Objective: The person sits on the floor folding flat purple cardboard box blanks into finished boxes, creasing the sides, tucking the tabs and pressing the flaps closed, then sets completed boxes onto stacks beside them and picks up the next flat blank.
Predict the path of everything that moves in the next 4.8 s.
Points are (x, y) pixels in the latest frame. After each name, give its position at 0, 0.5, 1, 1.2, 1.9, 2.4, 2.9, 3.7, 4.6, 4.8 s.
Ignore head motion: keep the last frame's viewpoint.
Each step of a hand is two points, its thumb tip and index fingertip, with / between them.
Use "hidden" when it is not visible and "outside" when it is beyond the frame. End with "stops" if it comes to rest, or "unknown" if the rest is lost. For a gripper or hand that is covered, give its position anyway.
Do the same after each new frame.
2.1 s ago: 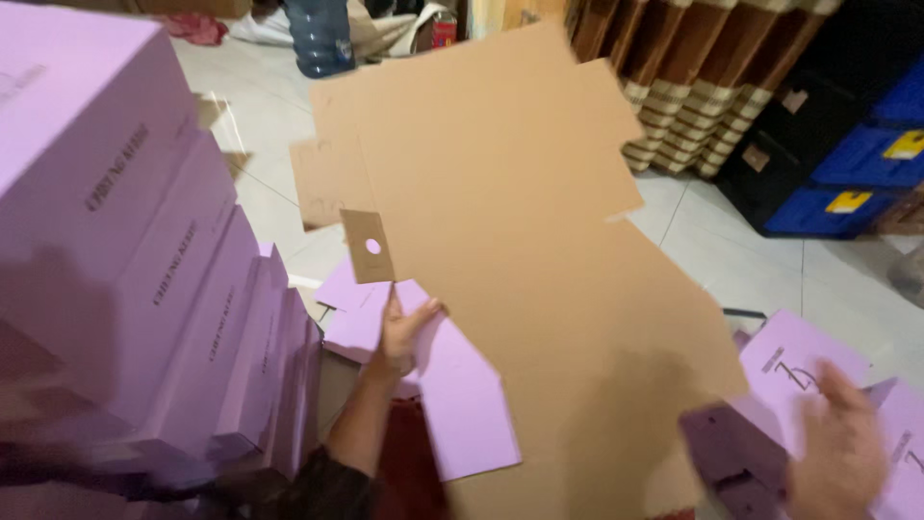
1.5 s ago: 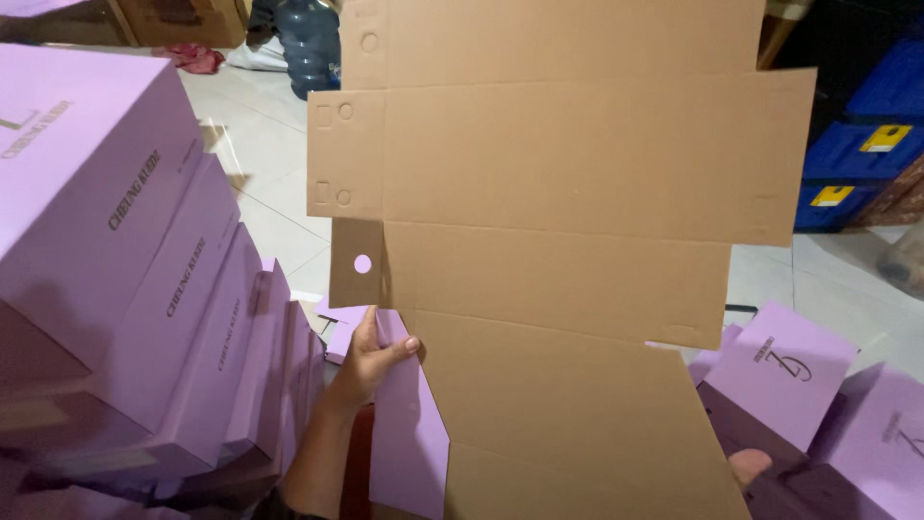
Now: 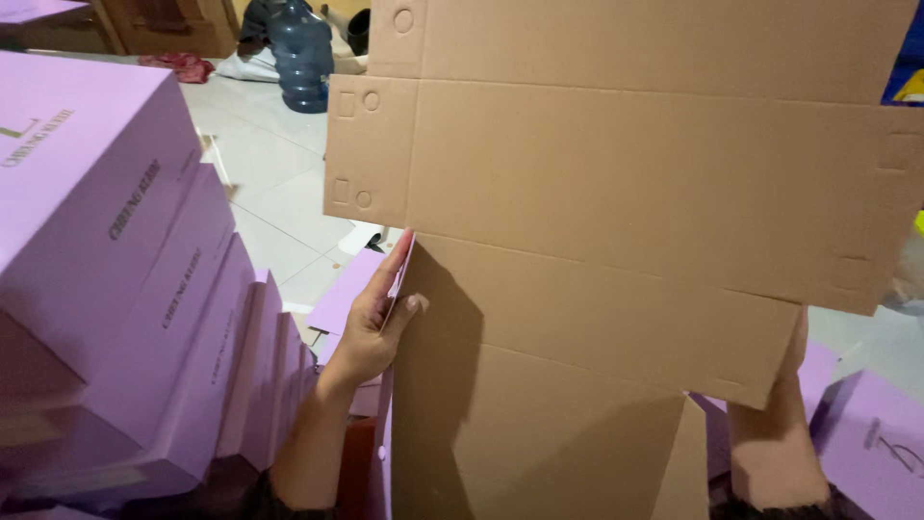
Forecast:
purple and brown cardboard box blank: (585, 296) (604, 302) (580, 294) (574, 297) (542, 293) (521, 295) (530, 303) (497, 320) (459, 332) (477, 347)
left hand: (414, 297)/(404, 234) (436, 308)/(431, 234) (410, 322)/(426, 229) (403, 328)/(425, 236) (333, 222)/(396, 207) (377, 241)/(381, 202) (413, 201)/(400, 168) (389, 238)/(409, 232) (346, 335)/(379, 337) (367, 389)/(397, 395)
right hand: (822, 257)/(733, 224) (817, 237)/(751, 207) (828, 158)/(784, 130) (781, 191)/(752, 167) (710, 238)/(712, 224) (688, 236)/(692, 223) (759, 253)/(720, 239) (621, 299)/(622, 288) (581, 446)/(577, 444) (594, 429)/(593, 424)

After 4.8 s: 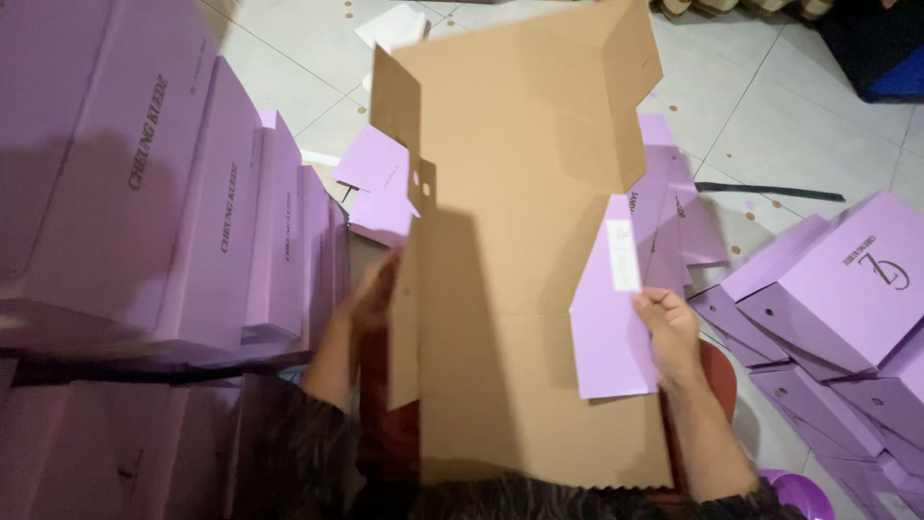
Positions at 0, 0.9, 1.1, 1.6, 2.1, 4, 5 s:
purple and brown cardboard box blank: (520, 209) (678, 87) (631, 114) (616, 167) (625, 177) (551, 197) (548, 192)
left hand: (402, 247)/(433, 254) (528, 230)/(525, 163) (547, 252)/(569, 205) (472, 219)/(492, 205) (397, 154)/(406, 97) (558, 473)/(615, 427) (528, 274)/(498, 277)
right hand: (636, 300)/(635, 295) (592, 210)/(593, 203) (572, 195)/(563, 200) (774, 225)/(922, 236) (777, 298)/(776, 279) (547, 343)/(551, 287) (588, 281)/(588, 287)

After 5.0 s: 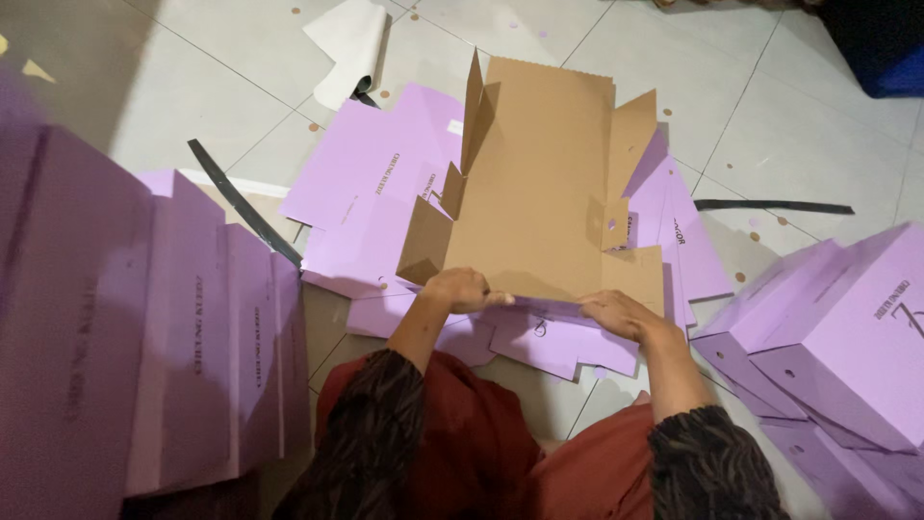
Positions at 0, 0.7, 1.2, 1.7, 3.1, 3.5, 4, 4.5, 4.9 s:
purple and brown cardboard box blank: (531, 209) (529, 212) (521, 209) (525, 210) (527, 333) (537, 357) (520, 375) (563, 372) (568, 378)
left hand: (512, 303)/(481, 303) (521, 287)/(491, 273) (515, 279)/(491, 251) (512, 275)/(496, 260) (567, 484)/(524, 450) (540, 492)/(484, 484) outside (547, 430)/(504, 428) (539, 458)/(530, 435)
right hand: (578, 310)/(578, 313) (574, 295)/(579, 282) (562, 286)/(574, 258) (558, 283)/(580, 246) (626, 473)/(645, 416) (666, 437)/(647, 435) (622, 433)/(636, 421) (615, 453)/(622, 447) (578, 435)/(583, 408)

